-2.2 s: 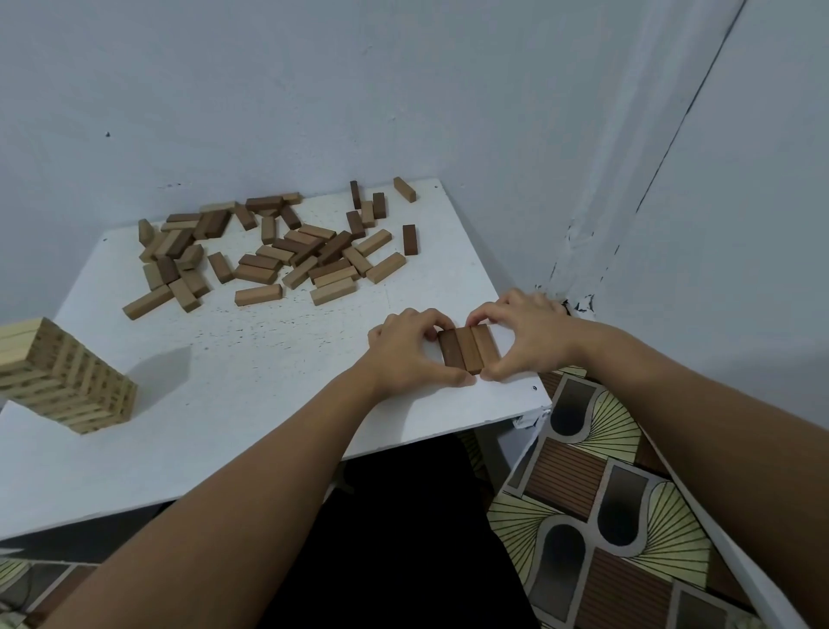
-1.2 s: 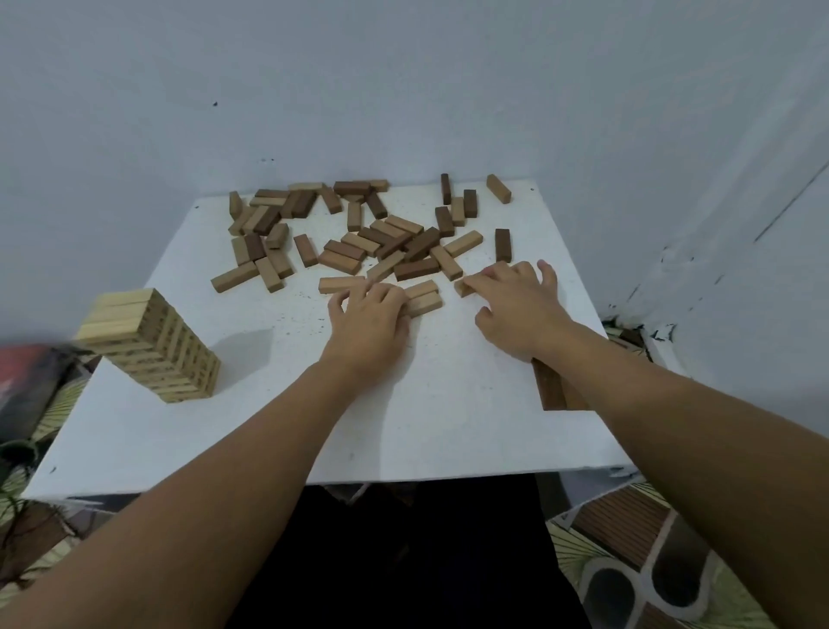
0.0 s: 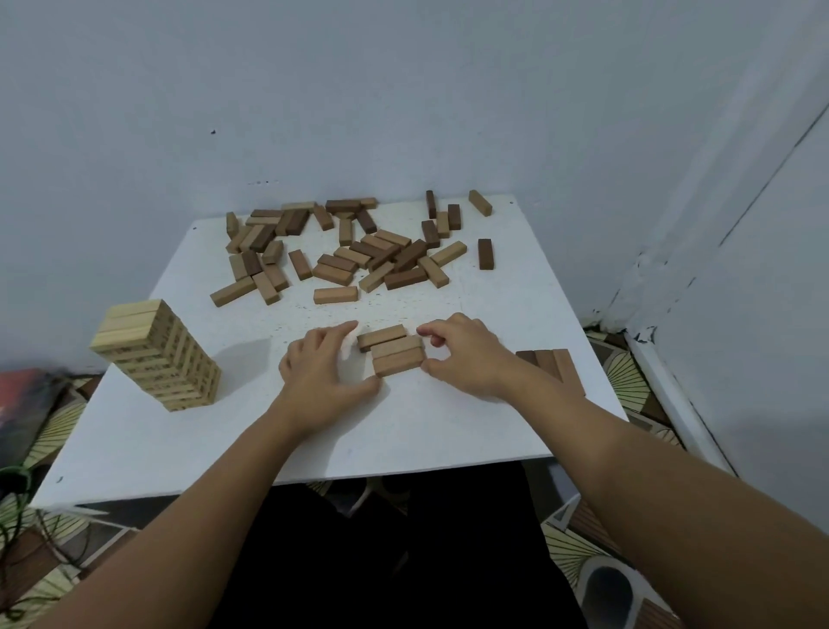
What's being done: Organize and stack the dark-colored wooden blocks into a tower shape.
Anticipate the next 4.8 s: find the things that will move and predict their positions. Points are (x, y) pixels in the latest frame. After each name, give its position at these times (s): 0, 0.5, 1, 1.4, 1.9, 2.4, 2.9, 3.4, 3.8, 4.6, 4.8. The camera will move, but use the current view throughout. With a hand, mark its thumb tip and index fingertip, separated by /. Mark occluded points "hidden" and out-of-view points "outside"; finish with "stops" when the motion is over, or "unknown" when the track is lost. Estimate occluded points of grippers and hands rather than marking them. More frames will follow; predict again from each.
tan wooden block: (381, 337) (386, 335) (383, 335) (382, 333) (383, 333) (385, 336) (384, 337) (386, 336) (386, 337) (430, 314) (499, 322)
pale wooden block: (396, 346) (389, 349) (386, 348) (386, 347) (387, 348) (386, 350) (385, 351) (387, 349) (387, 350) (431, 329) (501, 338)
light brown wooden block: (399, 362) (391, 365) (390, 364) (389, 364) (390, 365) (389, 366) (388, 366) (388, 365) (388, 365) (432, 344) (503, 354)
left hand: (376, 372)/(355, 319) (374, 374)/(361, 328) (374, 375)/(363, 350) (332, 298)/(353, 289) (346, 311)/(370, 304) (333, 314)/(364, 310) (330, 317)/(362, 314) (351, 315)/(349, 306) (374, 381)/(370, 327) (415, 357)/(417, 310) (484, 367)/(483, 321)
right hand: (423, 360)/(417, 327) (409, 366)/(414, 333) (405, 369)/(407, 333) (417, 307)/(420, 286) (419, 311)/(419, 296) (417, 309)/(424, 293) (416, 309)/(421, 292) (411, 319)/(410, 289) (407, 378)/(401, 320) (452, 357)/(442, 301) (522, 368)/(509, 307)

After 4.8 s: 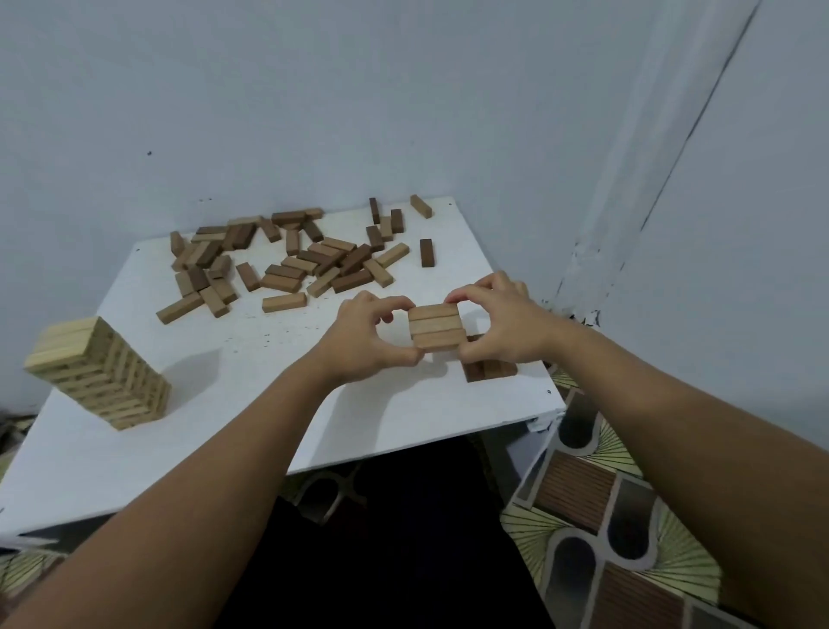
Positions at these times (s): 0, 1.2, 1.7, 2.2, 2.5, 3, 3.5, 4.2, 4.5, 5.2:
tan wooden block: (434, 311) (483, 335) stops
pale wooden block: (437, 326) (487, 348) (492, 347) (486, 348) stops
light brown wooden block: (439, 340) (491, 363) stops
orange-brown wooden block: (284, 302) (284, 302) (284, 302) (284, 302) (284, 302) (284, 302) (284, 302) (284, 302) (284, 302) (311, 307)
left hand: (423, 352)/(421, 311) (485, 383)/(465, 331) (464, 338)/(445, 311) (473, 374)/(455, 352) (469, 372)/(459, 355) (469, 373)/(461, 354) (476, 379)/(456, 340) (473, 383)/(467, 362) (381, 325)/(388, 317) (309, 317)/(308, 304)
right hand: (458, 351)/(444, 297) (514, 377)/(494, 317) (516, 333)/(519, 296) (506, 371)/(511, 327) (507, 370)/(507, 329) (506, 373)/(509, 330) (508, 370)/(505, 306) (502, 357)/(502, 309) (466, 291)/(462, 273) (366, 298)/(356, 274)

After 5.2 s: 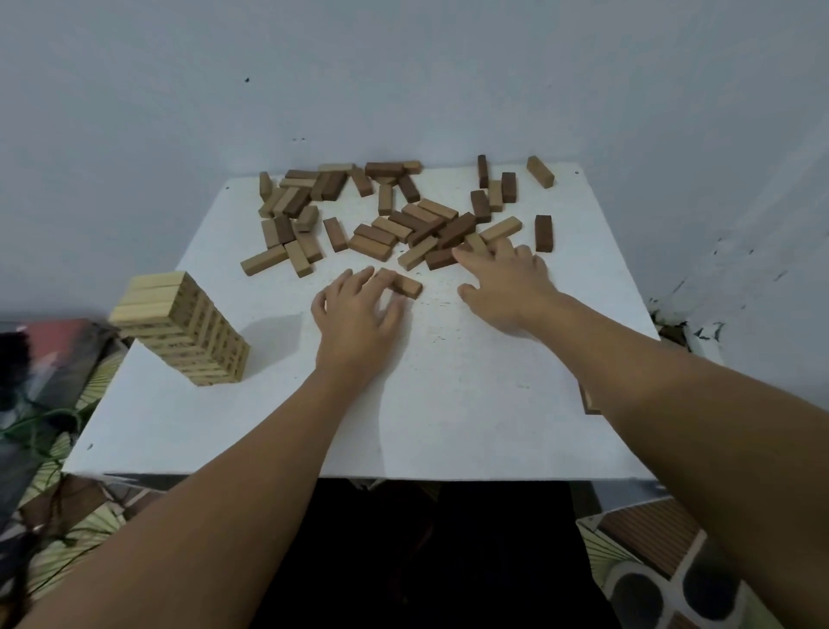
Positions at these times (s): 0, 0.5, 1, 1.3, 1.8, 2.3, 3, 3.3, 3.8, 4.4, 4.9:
orange-brown wooden block: (402, 283) (387, 306) (365, 354) (379, 368) (385, 353) (394, 356) (393, 345) (393, 341) stops
reddish dark wooden block: (444, 257) (419, 313) (405, 353) (407, 353) (407, 353) (412, 348) (412, 343) (412, 341) stops
tan wooden block: (478, 246) (445, 339) (436, 387) (433, 392) (453, 350) (433, 348) (430, 344) (430, 341) stops
left hand: (400, 295)/(399, 278) (415, 323)/(397, 292) (385, 343)/(373, 338) (379, 347)/(384, 349) (384, 351)/(389, 351) (399, 367)/(394, 342) (385, 354)/(393, 325) (383, 351)/(392, 325) (350, 292)/(353, 272) (378, 297)/(392, 282) (405, 370)/(406, 304)
right hand: (466, 282)/(457, 250) (454, 313)/(428, 306) (436, 374)/(417, 361) (431, 374)/(427, 344) (458, 334)/(462, 334) (444, 359)/(440, 323) (430, 355)/(438, 331) (431, 352)/(438, 331) (455, 296)/(453, 275) (442, 292)/(449, 277) (431, 376)/(432, 299)

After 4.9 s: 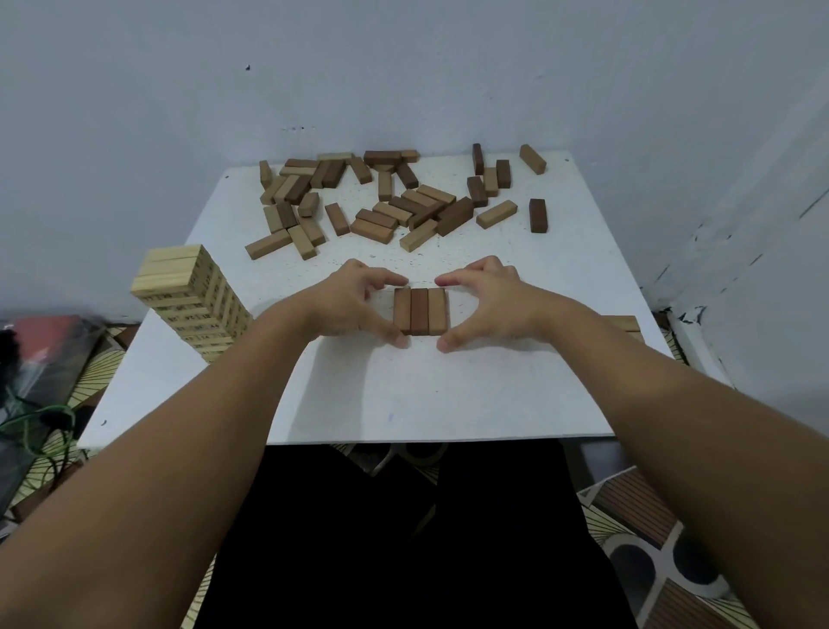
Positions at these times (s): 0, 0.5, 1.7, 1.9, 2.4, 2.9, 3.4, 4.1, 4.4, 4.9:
orange-brown wooden block: (402, 311) (405, 313) (599, 330) stops
reddish dark wooden block: (420, 311) (421, 313) (620, 333) stops
tan wooden block: (438, 311) (439, 312) (642, 333) stops
dark brown wooden block: (455, 217) (455, 217) (455, 217) (455, 217) (455, 217) (455, 217) (455, 217) (455, 227) (442, 265) (410, 333)
light wooden block: (496, 214) (496, 214) (496, 214) (496, 214) (496, 214) (496, 214) (496, 214) (482, 222) (464, 262) (429, 335)
dark brown wooden block: (539, 215) (539, 215) (539, 215) (539, 215) (539, 215) (539, 215) (539, 215) (515, 211) (490, 241) (447, 328)
left hand: (412, 341)/(410, 281) (420, 341)/(421, 289) (611, 358)/(604, 302) (620, 371)/(604, 310) (612, 376)/(593, 317) (619, 381)/(590, 312) (474, 267)/(457, 240) (451, 222)/(446, 230) (443, 256)/(431, 264) (418, 343)/(398, 335)
right hand: (437, 345)/(436, 276) (431, 336)/(425, 285) (634, 361)/(621, 298) (633, 365)/(618, 300) (633, 374)/(622, 307) (633, 381)/(615, 303) (559, 255)/(554, 237) (515, 239)/(489, 217) (505, 270)/(467, 254) (449, 350)/(428, 312)

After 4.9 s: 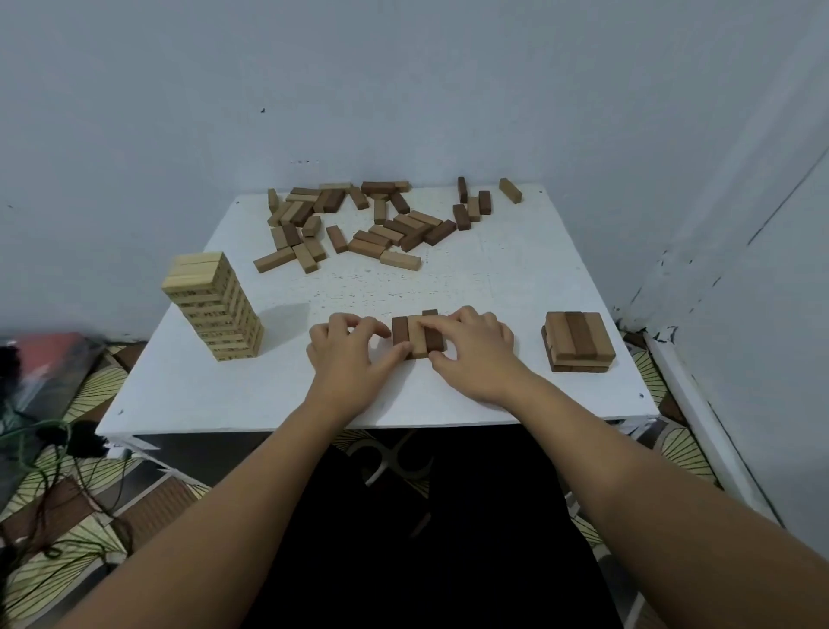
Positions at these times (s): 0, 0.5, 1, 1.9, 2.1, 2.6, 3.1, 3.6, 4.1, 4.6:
dark brown wooden block: (400, 335) (395, 336) (405, 328) (409, 327) (410, 329) (414, 329) (411, 330) (520, 290) (583, 309) (578, 312)
light wooden block: (417, 336) (411, 341) (412, 340) (411, 341) (412, 341) (413, 343) (413, 344) (521, 305) (587, 322) (582, 325)
dark brown wooden block: (433, 329) (426, 344) (422, 354) (416, 356) (415, 357) (416, 358) (415, 359) (524, 321) (591, 338) (586, 340)
left hand: (407, 342)/(390, 337) (426, 360)/(395, 327) (392, 338)/(374, 291) (373, 310)/(381, 288) (372, 310)/(383, 290) (400, 319)/(384, 293) (404, 373)/(401, 324) (511, 333)/(509, 287) (578, 348)/(567, 302) (573, 360)/(559, 304)
right hand: (434, 348)/(415, 315) (453, 351)/(426, 346) (455, 325)/(451, 295) (440, 298)/(427, 287) (441, 301)/(428, 289) (433, 318)/(426, 286) (434, 366)/(421, 320) (542, 333)/(530, 277) (610, 353)/(595, 293) (604, 357)/(589, 299)

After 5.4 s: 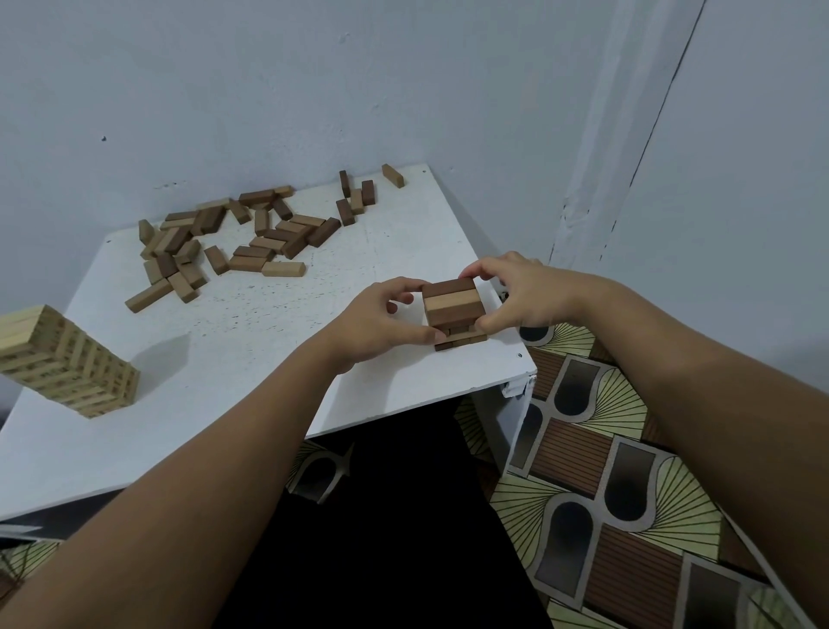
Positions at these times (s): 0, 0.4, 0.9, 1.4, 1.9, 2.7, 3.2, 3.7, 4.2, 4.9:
pale wooden block: (284, 268) (284, 268) (284, 268) (284, 268) (286, 274) (316, 321) (293, 336) stops
medium brown wooden block: (247, 263) (247, 263) (247, 263) (247, 263) (248, 266) (262, 353) (258, 349) stops
reddish brown wooden block: (253, 253) (253, 253) (253, 253) (253, 253) (254, 255) (276, 336) stops
left hand: (439, 331)/(432, 286) (439, 332)/(431, 288) (384, 316)/(361, 261) (245, 289)/(238, 275) (247, 272)/(251, 247) (286, 363)/(277, 333) (288, 363)/(258, 314) (285, 365)/(252, 312) (276, 361)/(244, 316) (267, 377)/(266, 313)
right hand: (475, 328)/(458, 276) (474, 330)/(457, 280) (433, 249)/(434, 229) (324, 276)/(303, 268) (292, 284)/(294, 273) (310, 299)/(326, 310) (301, 318)/(297, 317) (295, 323)/(297, 311) (293, 323)/(297, 317) (282, 358)/(289, 299)

